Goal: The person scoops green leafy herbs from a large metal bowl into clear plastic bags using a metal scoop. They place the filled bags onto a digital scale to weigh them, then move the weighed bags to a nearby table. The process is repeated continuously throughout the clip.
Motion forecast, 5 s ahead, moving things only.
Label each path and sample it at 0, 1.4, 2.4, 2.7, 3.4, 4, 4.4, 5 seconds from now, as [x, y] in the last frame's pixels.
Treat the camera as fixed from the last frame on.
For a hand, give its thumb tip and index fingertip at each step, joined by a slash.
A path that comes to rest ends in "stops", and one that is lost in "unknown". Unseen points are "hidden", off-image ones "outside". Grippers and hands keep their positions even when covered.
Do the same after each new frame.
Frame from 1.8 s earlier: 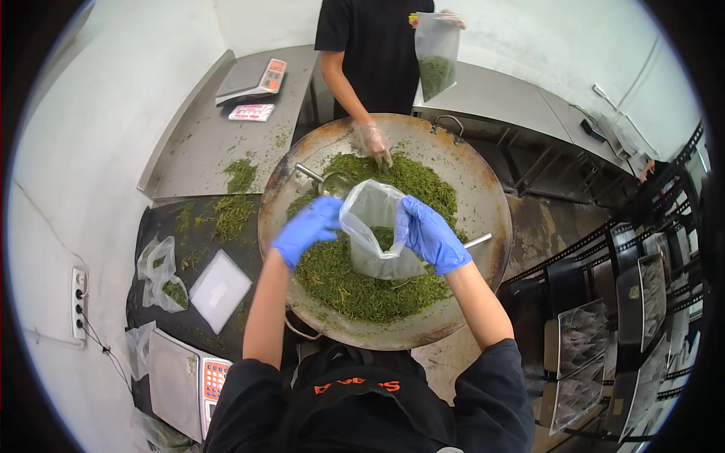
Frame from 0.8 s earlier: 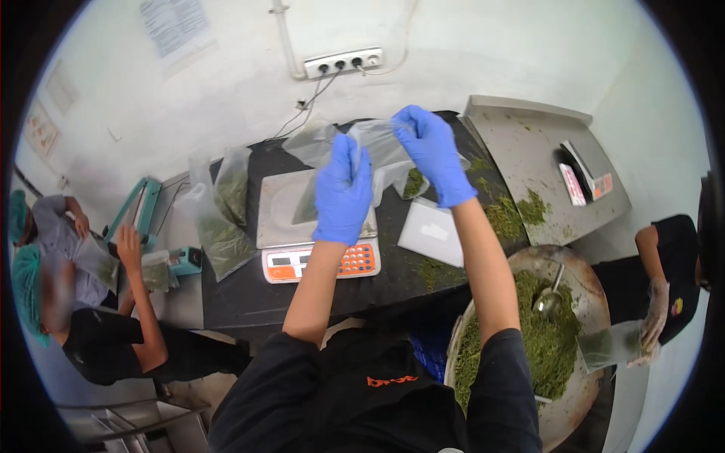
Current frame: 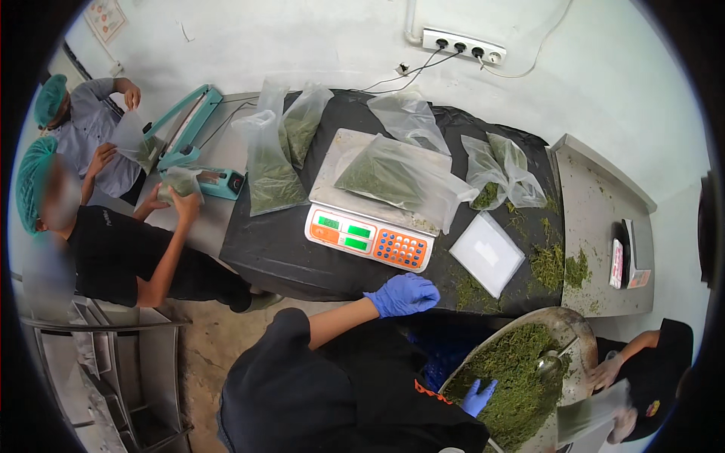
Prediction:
handful of green herbs: hidden [481, 411] [480, 414] [483, 414] [482, 416] [475, 414] [475, 417] [491, 396]
left hand: [434, 304]/[434, 300] [458, 318]/[467, 315] [524, 396]/[527, 394] [503, 399]/[513, 402] [515, 401]/[517, 407] [534, 375]/[538, 376] [581, 277]/[592, 271] [456, 296]/[459, 291]
right hand: [479, 383]/[495, 381] [486, 413]/[492, 408] [485, 415]/[491, 409] [487, 413]/[493, 407] [486, 415]/[492, 409] [479, 413]/[484, 407] [479, 417]/[484, 412] [498, 397]/[500, 386]

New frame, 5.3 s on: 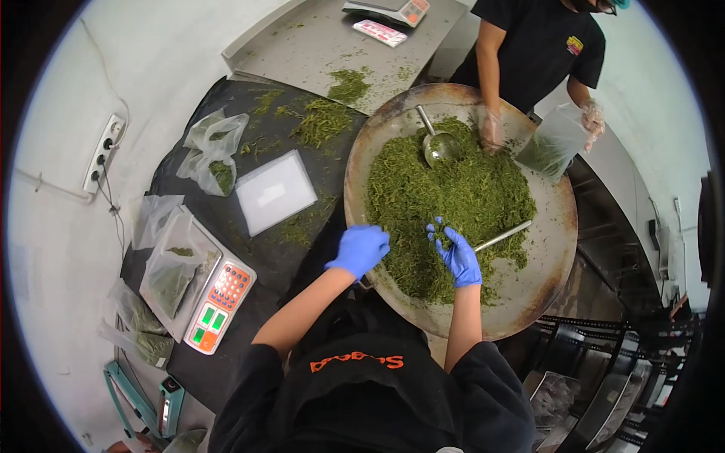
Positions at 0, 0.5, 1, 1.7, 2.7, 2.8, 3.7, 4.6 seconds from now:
handful of green herbs: [441, 236] [465, 283] [452, 259] [207, 224] hidden hidden hidden hidden
handful of green herbs: hidden hidden hidden hidden hidden hidden [444, 228] [194, 233]
left hand: [387, 248]/[382, 246] [402, 229]/[400, 228] [308, 127]/[303, 116] [225, 335]/[226, 339] [253, 307]/[253, 313] [256, 301]/[257, 307] [268, 297]/[267, 298] [253, 329]/[254, 334]
right hand: [448, 228]/[439, 219] [473, 278]/[471, 269] [458, 255]/[452, 246] [204, 213]/[194, 218] [425, 199]/[436, 189] [421, 217]/[434, 201] [456, 219]/[446, 212] [190, 236]/[184, 235]

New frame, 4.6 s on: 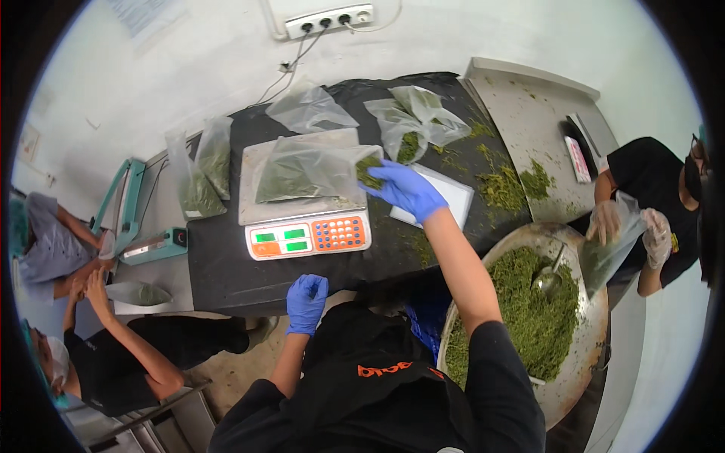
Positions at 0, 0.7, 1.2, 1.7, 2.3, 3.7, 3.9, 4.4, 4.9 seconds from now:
clear plastic bag of herbs: [609, 243] [609, 243] [609, 243] [609, 243] [609, 243] [370, 95] [334, 70] [227, 103] [248, 104]
handful of green herbs: hidden hidden hidden [505, 342] [443, 214] hidden hidden hidden hidden
left hand: [324, 281]/[321, 285] [359, 274]/[353, 275] [410, 268]/[408, 261] [397, 281]/[394, 278] [366, 284]/[364, 281] [357, 75]/[361, 73] [314, 42]/[320, 39] [203, 30]/[201, 41] [237, 84]/[220, 88]
right hand: [367, 171]/[355, 161] [487, 259]/[486, 234] [479, 327]/[493, 318] [509, 340]/[510, 331] [453, 209]/[435, 197] [505, 347]/[501, 351] [501, 338]/[500, 341] [495, 332]/[507, 327] [476, 336]/[491, 328]

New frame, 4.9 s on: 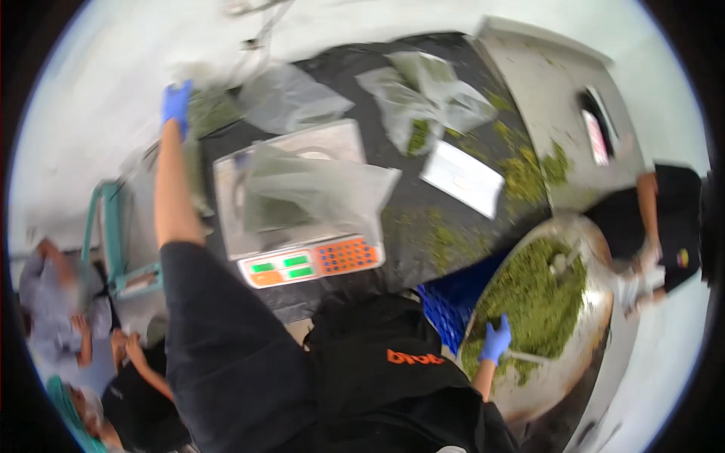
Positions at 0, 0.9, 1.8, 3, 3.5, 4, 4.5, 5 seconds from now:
clear plastic bag of herbs: [312, 193] [312, 193] [312, 193] [180, 217] [171, 255] [209, 279] stops
stack of flat plastic bags: [462, 179] [462, 179] [462, 179] [462, 179] [462, 179] [458, 175] [477, 164] [471, 179]
left hand: [190, 80]/[173, 88] [163, 204]/[160, 189] [162, 298]/[155, 285] [105, 208]/[104, 195] [192, 160]/[183, 157] [462, 164]/[468, 154] [475, 196]/[479, 183] [464, 178]/[466, 175]
right hand: [489, 324]/[503, 315] [516, 312]/[519, 307] [359, 179]/[344, 169] [508, 364]/[514, 364] [508, 364]/[507, 366] [498, 391]/[484, 388] [513, 360]/[502, 357] [517, 354]/[512, 352]

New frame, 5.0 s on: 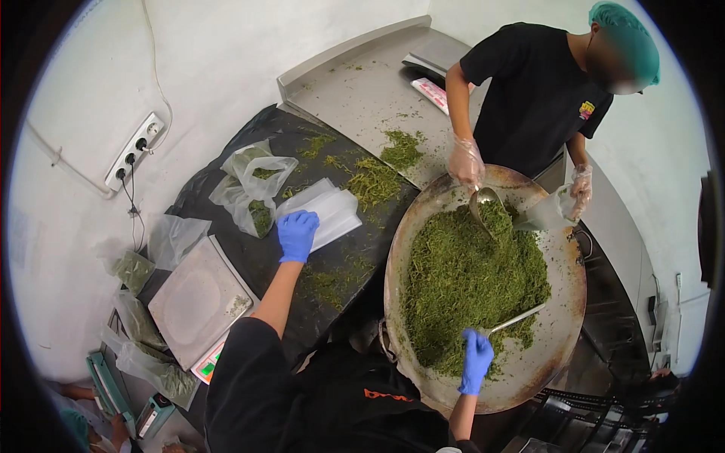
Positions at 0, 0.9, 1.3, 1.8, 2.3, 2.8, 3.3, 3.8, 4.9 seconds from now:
clear plastic bag: [315, 207] [324, 249] [320, 251] [302, 304] [341, 351] [430, 342] [397, 323] [352, 300] [299, 306]
long-handled metal spatula: [515, 319] [515, 319] [515, 319] [515, 319] [515, 319] [515, 319] [512, 319] [564, 351] [537, 328]
left hand: [317, 223]/[316, 219] [335, 274]/[334, 269] [321, 263]/[317, 254] [261, 282]/[264, 272] [301, 324]/[313, 317] [415, 345]/[422, 343] [369, 335]/[381, 304] [350, 312]/[340, 272] [298, 317]/[282, 290]
right hand: [471, 332]/[468, 333] [348, 259]/[351, 252] [332, 263]/[339, 254] [338, 301]/[335, 296] [394, 330]/[377, 327] [441, 348]/[425, 333] [493, 319]/[496, 322] [555, 338]/[552, 343] [518, 315]/[517, 323]

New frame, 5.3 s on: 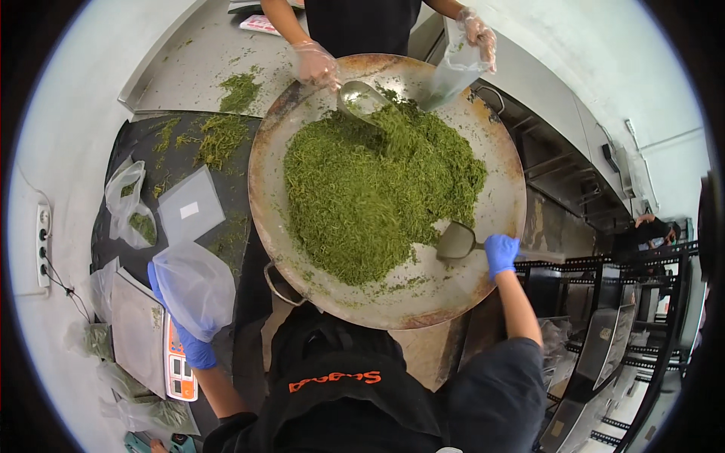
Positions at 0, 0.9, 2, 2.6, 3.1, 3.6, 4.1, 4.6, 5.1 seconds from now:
clear plastic bag: [195, 289] [318, 197] [374, 212] [406, 217] [384, 192] [318, 190] [340, 198] [361, 210] [390, 216]
long-handled metal spatula: [487, 246] [519, 243] [491, 170] [513, 174] [557, 198] [418, 221] [516, 227] [514, 230] [495, 150]
left hand: [197, 300]/[178, 281] [332, 226]/[314, 162] [391, 231]/[398, 165] [416, 244]/[427, 172] [390, 194]/[382, 129] [341, 210]/[315, 140] [358, 222]/[348, 147] [393, 202]/[370, 139] [400, 234]/[398, 159]
right hand: [489, 238]/[487, 243] [502, 215]/[506, 232] [462, 177]/[466, 179] [490, 188]/[496, 187] [531, 192]/[533, 198] [399, 205]/[397, 212] [497, 207]/[499, 219] [480, 204]/[483, 221] [463, 168]/[467, 168]

